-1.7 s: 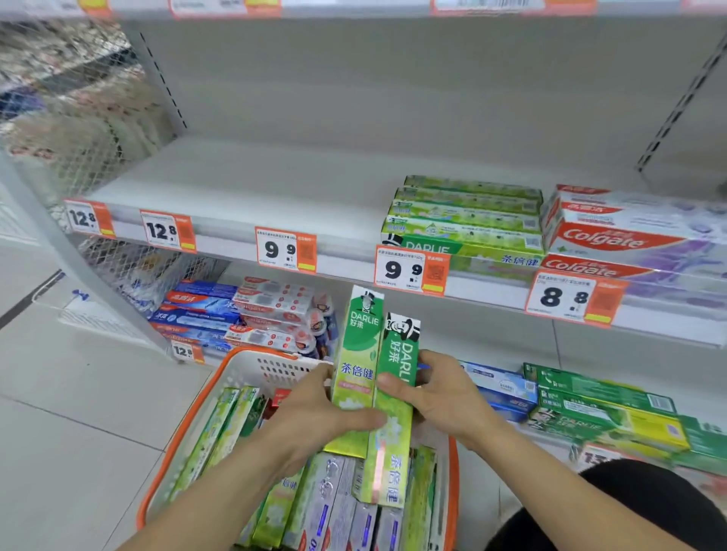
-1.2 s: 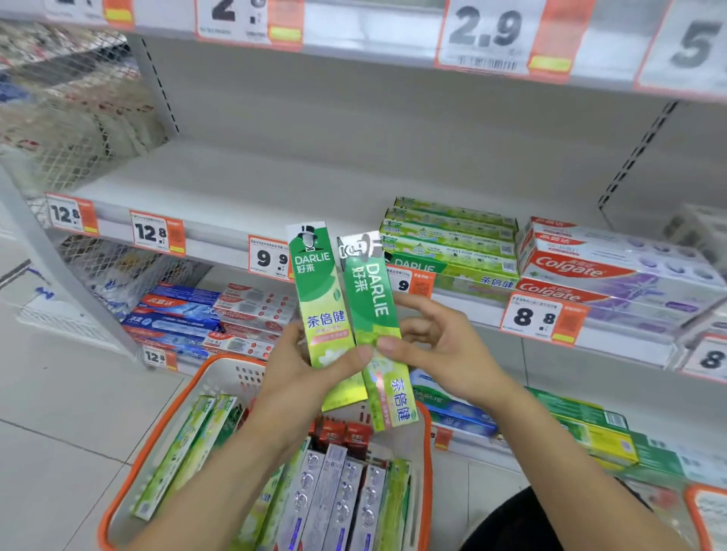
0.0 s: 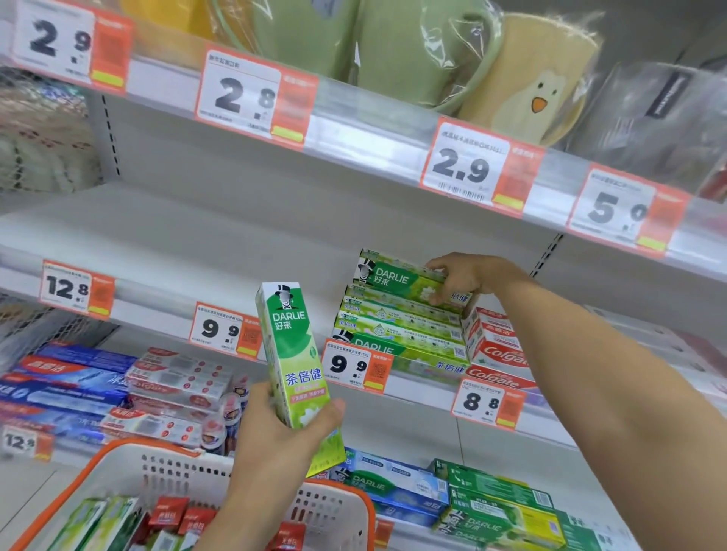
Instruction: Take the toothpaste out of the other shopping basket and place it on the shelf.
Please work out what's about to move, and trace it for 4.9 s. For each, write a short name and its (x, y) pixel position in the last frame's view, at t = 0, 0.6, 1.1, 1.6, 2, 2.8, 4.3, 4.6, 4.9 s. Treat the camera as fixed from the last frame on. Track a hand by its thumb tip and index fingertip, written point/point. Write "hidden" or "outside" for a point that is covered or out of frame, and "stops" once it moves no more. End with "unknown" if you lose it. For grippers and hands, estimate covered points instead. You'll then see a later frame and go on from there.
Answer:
green Darlie toothpaste box: (300, 375) (310, 376) (322, 384) (325, 387) (328, 389) (329, 378) (365, 361) (395, 259) (409, 270)
left hand: (343, 405)/(311, 392) (350, 407)/(317, 389) (361, 415)/(326, 396) (365, 417)/(330, 398) (367, 419)/(330, 400) (351, 395)/(333, 388) (330, 346)/(305, 341) (350, 359)/(324, 321) (360, 375)/(339, 326)
right hand: (427, 303)/(423, 267) (428, 292)/(427, 269) (419, 300)/(416, 289) (407, 288)/(414, 278) (406, 289)/(414, 279) (385, 264)/(389, 257) (385, 369)/(356, 334) (414, 266)/(402, 235) (422, 272)/(409, 250)

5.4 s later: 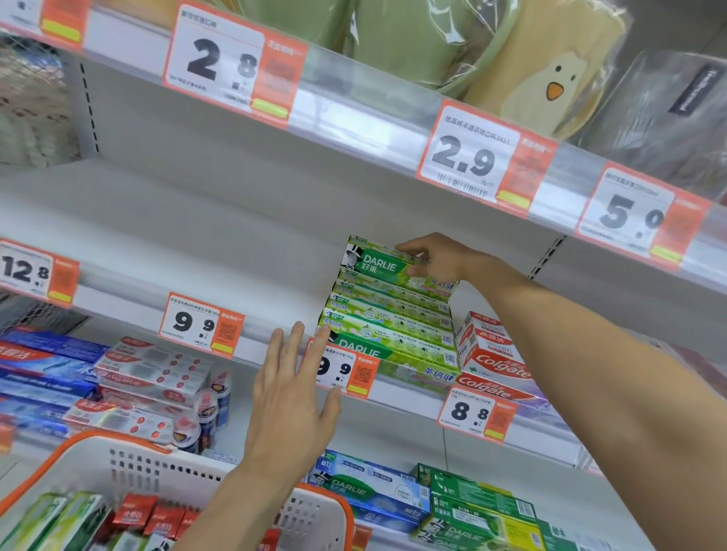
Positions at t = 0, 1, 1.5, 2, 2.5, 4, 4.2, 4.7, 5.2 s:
green Darlie toothpaste box: hidden outside outside outside outside (324, 466) (336, 433) (371, 445) (397, 268)
green Darlie toothpaste box: hidden outside outside outside outside (211, 464) (192, 437) (211, 394) (242, 386)
left hand: (336, 384)/(321, 323) outside outside outside outside (239, 459)/(229, 412) (230, 415)/(232, 398) (268, 405)/(246, 367) (263, 377)/(245, 372)
right hand: (406, 273)/(397, 247) outside outside outside outside (380, 399)/(368, 372) (397, 387)/(393, 369) (388, 419)/(375, 372) (412, 278)/(423, 252)

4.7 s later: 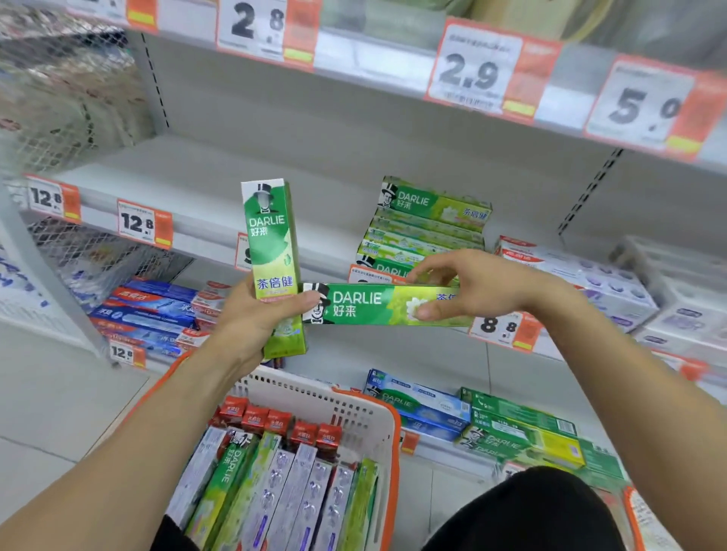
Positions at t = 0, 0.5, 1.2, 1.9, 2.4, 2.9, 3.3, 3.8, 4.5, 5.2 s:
green Darlie toothpaste box: (386, 304) (423, 194) (432, 211) (438, 201) stops
green Darlie toothpaste box: (274, 268) (298, 281) (319, 299) (336, 285) (349, 330) (407, 203) (424, 226) (425, 225) (440, 228) (440, 228)
left hand: (318, 302)/(301, 284) (315, 292)/(301, 291) (333, 318)/(319, 307) (351, 325)/(331, 284) (333, 301)/(316, 275) (339, 289)/(318, 248) (339, 296)/(323, 255) (339, 294)/(323, 256) (272, 373)/(268, 361) (174, 473)/(145, 458)
right hand: (413, 315)/(405, 284) (441, 207)/(453, 183) (454, 223)/(450, 193) (327, 298)/(347, 272) (362, 343)/(348, 311) (428, 213)/(419, 178) (439, 236)/(434, 202) (438, 235)/(435, 202) (300, 383)/(299, 382) (290, 473)/(296, 456)

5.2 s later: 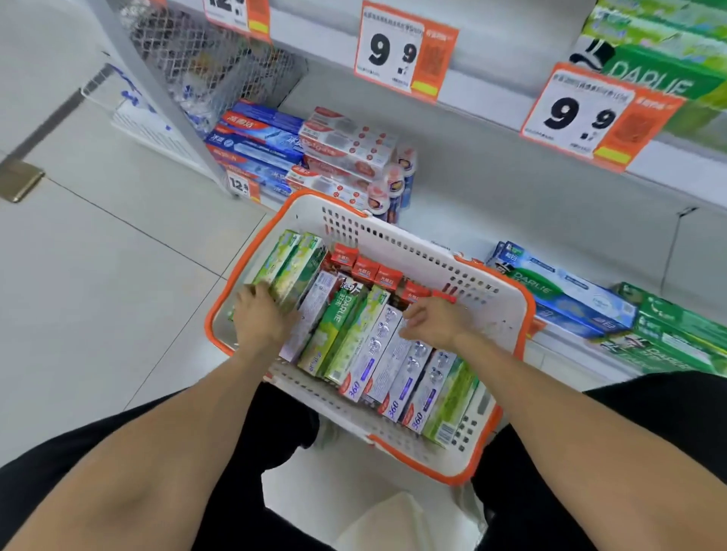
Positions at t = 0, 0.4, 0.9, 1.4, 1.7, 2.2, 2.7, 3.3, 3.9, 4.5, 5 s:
green Darlie toothpaste box: (294, 270) (311, 274) (326, 288) (370, 281) (397, 290) (461, 303) (614, 303) (596, 267) (587, 210) outside outside
green Darlie toothpaste box: (271, 266) (271, 266) (271, 266) (271, 266) (282, 282) (389, 289) (515, 252) (522, 216) (513, 166) (554, 128) (569, 116)
left hand: (292, 308)/(267, 290) (299, 312)/(289, 305) (327, 333)/(317, 334) (323, 277)/(311, 268) (287, 309)/(265, 311) (390, 319)/(394, 305) (466, 305)/(488, 278) (528, 286)/(499, 238) (558, 222)/(517, 185) (545, 206)/(540, 172) (571, 174)/(527, 131)
right hand: (398, 333)/(405, 319) (368, 324)/(374, 313) (355, 314)/(366, 304) (360, 293)/(364, 281) (383, 298)/(389, 287) (403, 293)/(403, 276) (533, 260)/(494, 209) (549, 235)/(525, 196) (563, 238)/(568, 155) outside outside

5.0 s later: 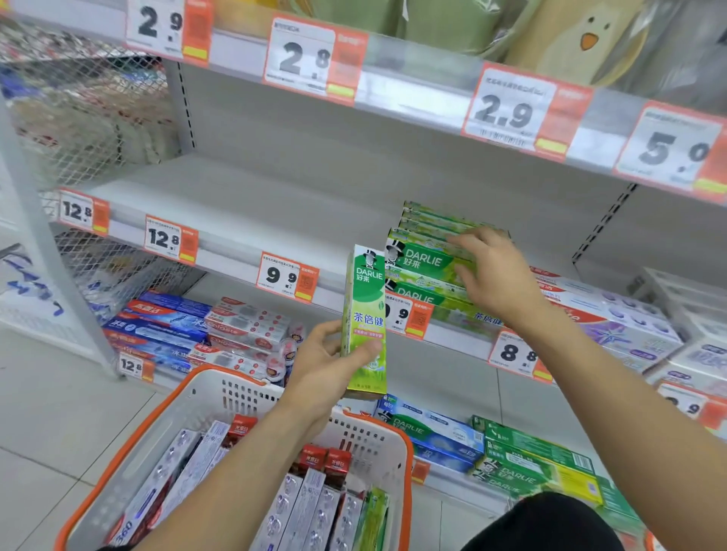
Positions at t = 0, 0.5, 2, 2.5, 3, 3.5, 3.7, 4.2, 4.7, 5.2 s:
green Darlie toothpaste box: (441, 261) (455, 254) stops
green Darlie toothpaste box: (366, 322) (394, 333) (443, 279) (445, 279) (453, 278) stops
purple Colgate 360 toothpaste box: (301, 511) (301, 511) (301, 511) (301, 511) (301, 511) (301, 511) (301, 511) (299, 529) (309, 533) (380, 480)
purple Colgate 360 toothpaste box with green label: (276, 514) (276, 514) (276, 514) (276, 514) (276, 514) (276, 514) (276, 514) (276, 522) (282, 523) (314, 521)
left hand: (381, 346)/(359, 323) (417, 366)/(393, 321) (403, 287)/(389, 246) (394, 281)/(394, 262) (343, 369)/(341, 354) outside/(255, 533) outside/(248, 550) outside outside outside/(272, 547)
right hand: (462, 267)/(450, 242) (403, 309)/(412, 283) (474, 326)/(479, 275) (477, 316)/(481, 269) (400, 378)/(403, 372) outside/(351, 505) (334, 549)/(339, 502) (290, 522)/(326, 467) (311, 502)/(330, 464) (393, 470)/(395, 436)

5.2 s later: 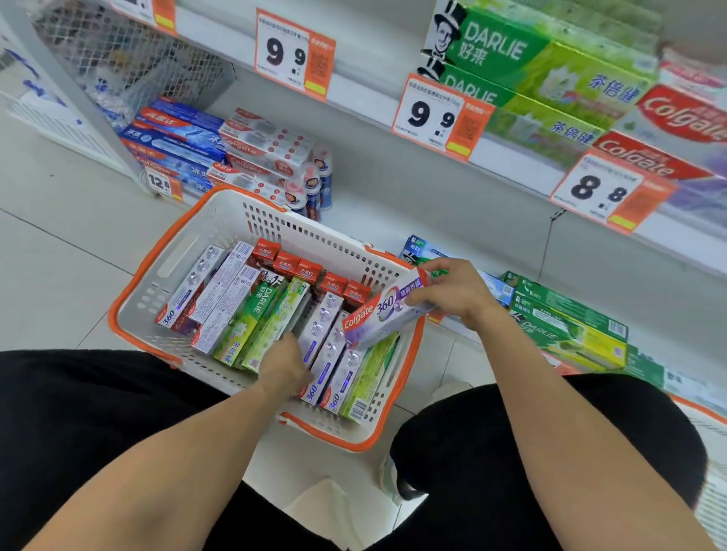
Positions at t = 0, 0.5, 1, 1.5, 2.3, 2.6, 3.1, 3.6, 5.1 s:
purple Colgate 360 toothpaste box: (387, 309) (363, 275) (318, 176) (204, 29) outside outside stops
purple Colgate 360 toothpaste box with green label: (317, 333) (291, 259) (198, 138) (172, 103) outside outside outside outside outside
left hand: (306, 375)/(292, 349) (239, 257)/(251, 242) (140, 92)/(173, 123) (110, 21)/(145, 70) outside outside outside outside (182, 98)/(187, 92)
right hand: (405, 304)/(415, 275) (385, 257)/(399, 230) (384, 189)/(392, 174) (266, 80)/(312, 82) outside outside outside outside (217, 142)/(211, 129)

